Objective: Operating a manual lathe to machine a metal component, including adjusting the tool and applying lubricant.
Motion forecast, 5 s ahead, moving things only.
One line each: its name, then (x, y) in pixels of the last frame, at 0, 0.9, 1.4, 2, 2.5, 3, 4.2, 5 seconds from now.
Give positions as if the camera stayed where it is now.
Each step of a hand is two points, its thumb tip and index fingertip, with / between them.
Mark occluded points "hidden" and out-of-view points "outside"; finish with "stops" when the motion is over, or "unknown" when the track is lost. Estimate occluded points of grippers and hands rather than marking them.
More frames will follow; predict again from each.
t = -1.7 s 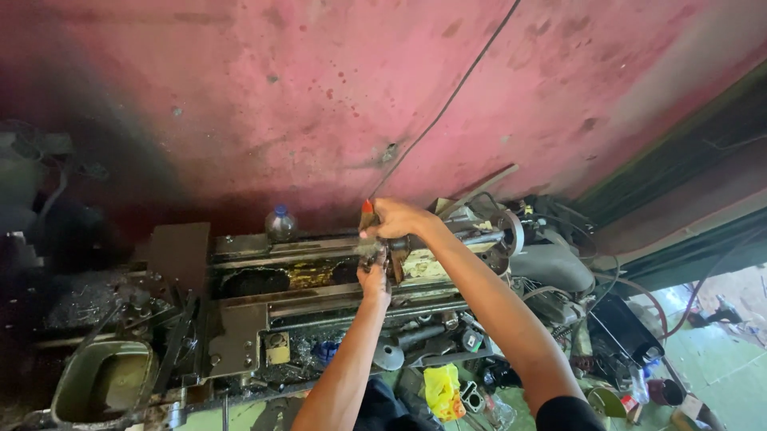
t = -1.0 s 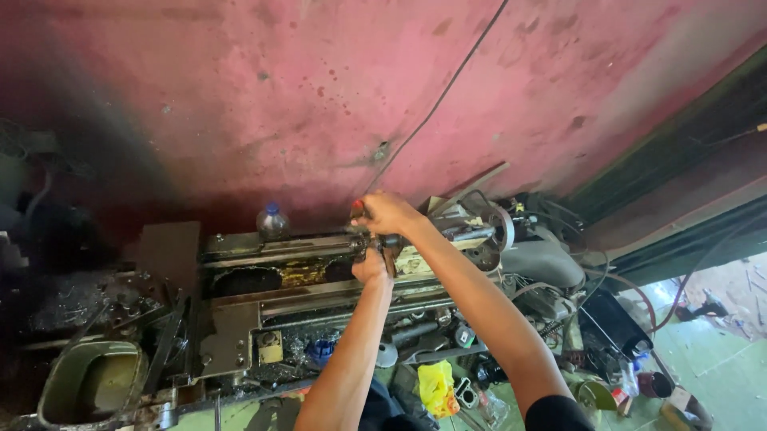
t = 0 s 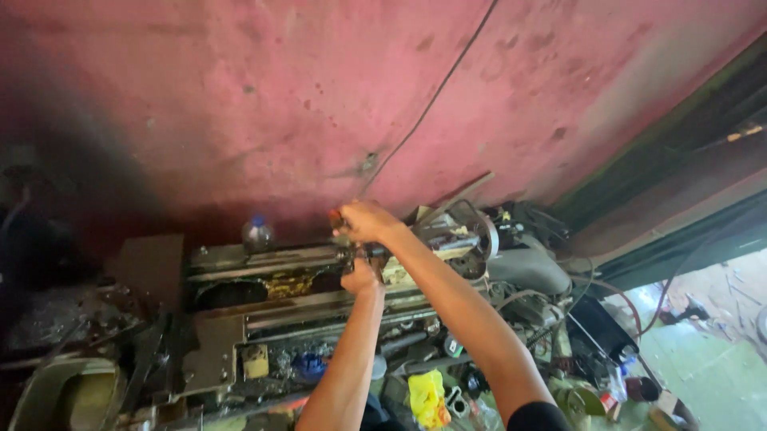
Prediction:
right hand: (330, 236)/(343, 227) (330, 235)/(339, 224) (330, 235)/(341, 228) (332, 230)/(347, 221) (339, 239)/(347, 226) (341, 228)/(352, 220) stops

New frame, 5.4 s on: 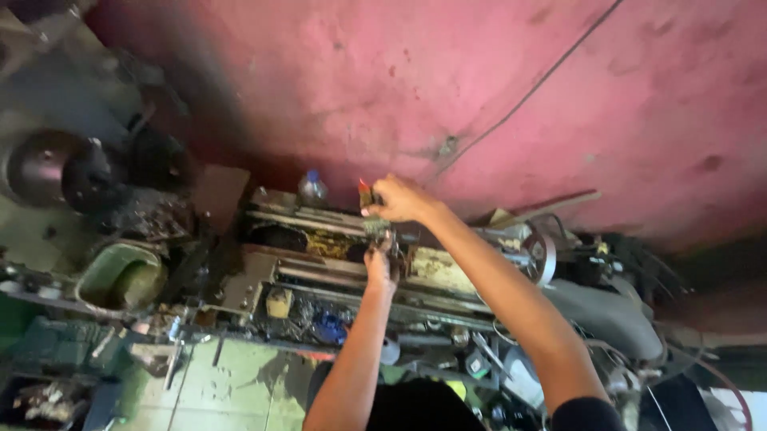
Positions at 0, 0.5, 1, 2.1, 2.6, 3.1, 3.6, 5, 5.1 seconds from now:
paintbrush with red-tipped handle: (369, 207) (373, 206) (404, 214) (418, 303) (424, 304) (435, 306) (440, 308) (446, 339) (450, 332)
left hand: (393, 233)/(383, 239) (396, 231)/(381, 244) (386, 238)/(378, 223) (382, 247)/(391, 220) (388, 252)/(390, 219) (380, 245)/(388, 221) (377, 237)/(386, 225) (377, 293)/(381, 290) (375, 290)/(379, 287)
right hand: (365, 213)/(376, 199) (372, 214)/(385, 206) (397, 222)/(396, 212) (415, 302)/(418, 295) (422, 305)/(423, 296) (430, 304)/(435, 304) (432, 304)/(439, 304) (439, 332)/(443, 329) (445, 329)/(450, 328)

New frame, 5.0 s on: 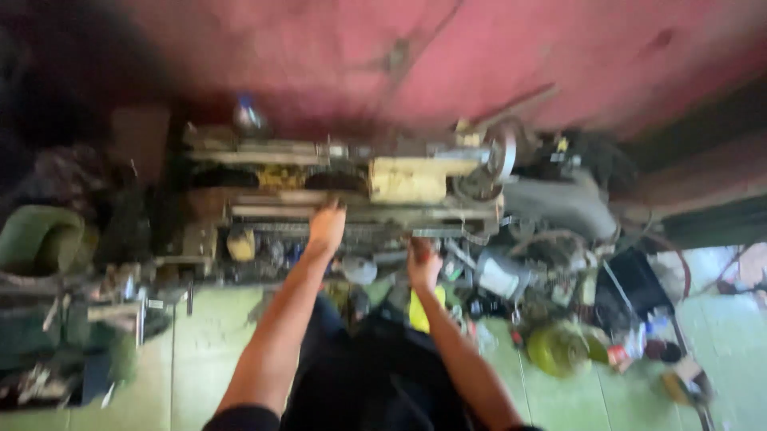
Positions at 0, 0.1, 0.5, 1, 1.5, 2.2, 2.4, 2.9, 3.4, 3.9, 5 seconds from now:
paintbrush with red-tipped handle: (416, 247) (419, 240) (414, 232) (420, 234) (414, 238) (412, 241) (400, 238) (400, 234) (393, 232) (388, 235) (395, 233)
right hand: (408, 242)/(413, 238) (414, 238)/(419, 236) (406, 230)/(414, 227) (413, 235)/(420, 234) (409, 241)/(414, 238) (407, 237)/(410, 229) (391, 235)/(394, 234) (395, 233)/(398, 231) (385, 234)/(389, 233) (381, 237)/(382, 233) (390, 237)/(395, 234)

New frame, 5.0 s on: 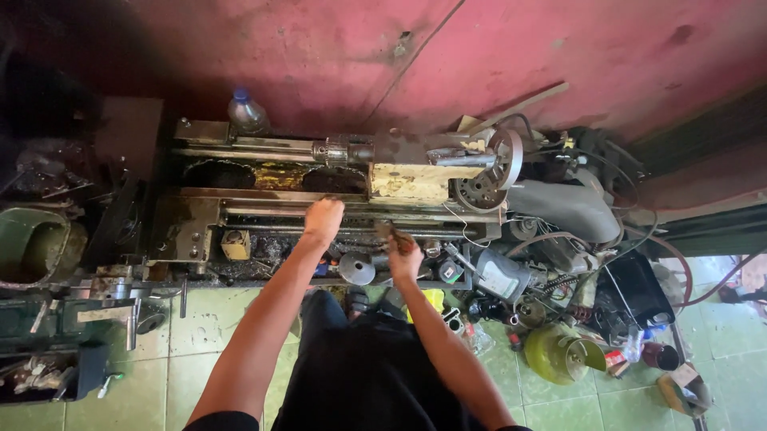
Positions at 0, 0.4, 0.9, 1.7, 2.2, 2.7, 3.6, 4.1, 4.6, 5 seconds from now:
paintbrush with red-tipped handle: (394, 236) (379, 234) (374, 234) (379, 239) (366, 239) (359, 239) (344, 236) (340, 233) (329, 236) (330, 236)
left hand: (339, 216)/(337, 218) (335, 214)/(336, 220) (336, 214)/(337, 219) (328, 216)/(329, 223) (329, 214)/(329, 221) (327, 214)/(328, 222) (305, 213)/(306, 220) stops
right hand: (390, 240)/(394, 237) (372, 238)/(376, 234) (370, 234)/(371, 230) (374, 240)/(375, 236) (360, 240)/(362, 233) (352, 239)/(356, 234) (339, 239)/(344, 234) (335, 236)/(339, 234) (323, 239)/(327, 235) (324, 242)/(328, 236)

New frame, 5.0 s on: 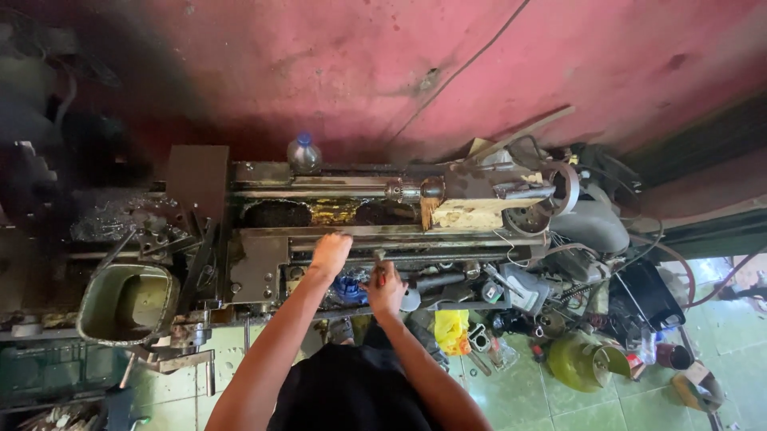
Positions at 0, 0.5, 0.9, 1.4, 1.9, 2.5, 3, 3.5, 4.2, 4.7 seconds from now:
paintbrush with red-tipped handle: (380, 267) (364, 265) (355, 265) (424, 246) (424, 235) (432, 232) (429, 230) (428, 225) (416, 224) (414, 221)
left hand: (347, 243)/(347, 249) (324, 240)/(324, 248) (323, 238)/(324, 245) (319, 246)/(319, 235) (307, 244)/(308, 249) (303, 238)/(306, 243) (302, 233)/(306, 239) (302, 230)/(307, 238) (301, 230)/(308, 239) (311, 239)/(315, 243)
right hand: (375, 273)/(378, 267) (361, 268)/(365, 264) (350, 269)/(353, 263) (418, 247)/(423, 245) (421, 233)/(426, 238) (428, 229)/(431, 228) (424, 230)/(430, 235) (423, 225)/(430, 231) (406, 226)/(414, 230) (405, 222)/(409, 226)

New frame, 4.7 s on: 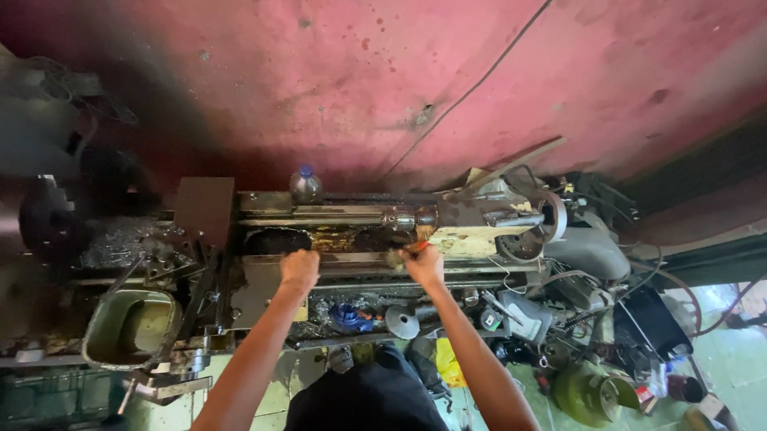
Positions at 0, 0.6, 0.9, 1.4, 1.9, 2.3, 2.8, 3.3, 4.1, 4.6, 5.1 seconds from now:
paintbrush with red-tipped handle: (407, 251) (413, 253) (419, 255) (419, 256) (421, 250) (422, 252) (424, 248) (423, 262) (419, 270) (418, 260) (410, 251)
left hand: (309, 268)/(312, 272) (335, 276)/(332, 274) (335, 273)/(332, 272) (333, 268)/(332, 268) (337, 272)/(334, 269) (337, 275)/(335, 272) (336, 272)/(335, 271) (335, 271)/(336, 271) stops
right hand: (398, 252)/(403, 256) (405, 252)/(410, 252) (415, 251)/(421, 262) (413, 258)/(421, 264) (417, 252)/(422, 264) (418, 255)/(423, 260) (421, 252)/(426, 258) (418, 264)/(425, 269) (413, 272)/(417, 268) (409, 261)/(412, 258) (401, 253)/(404, 248)

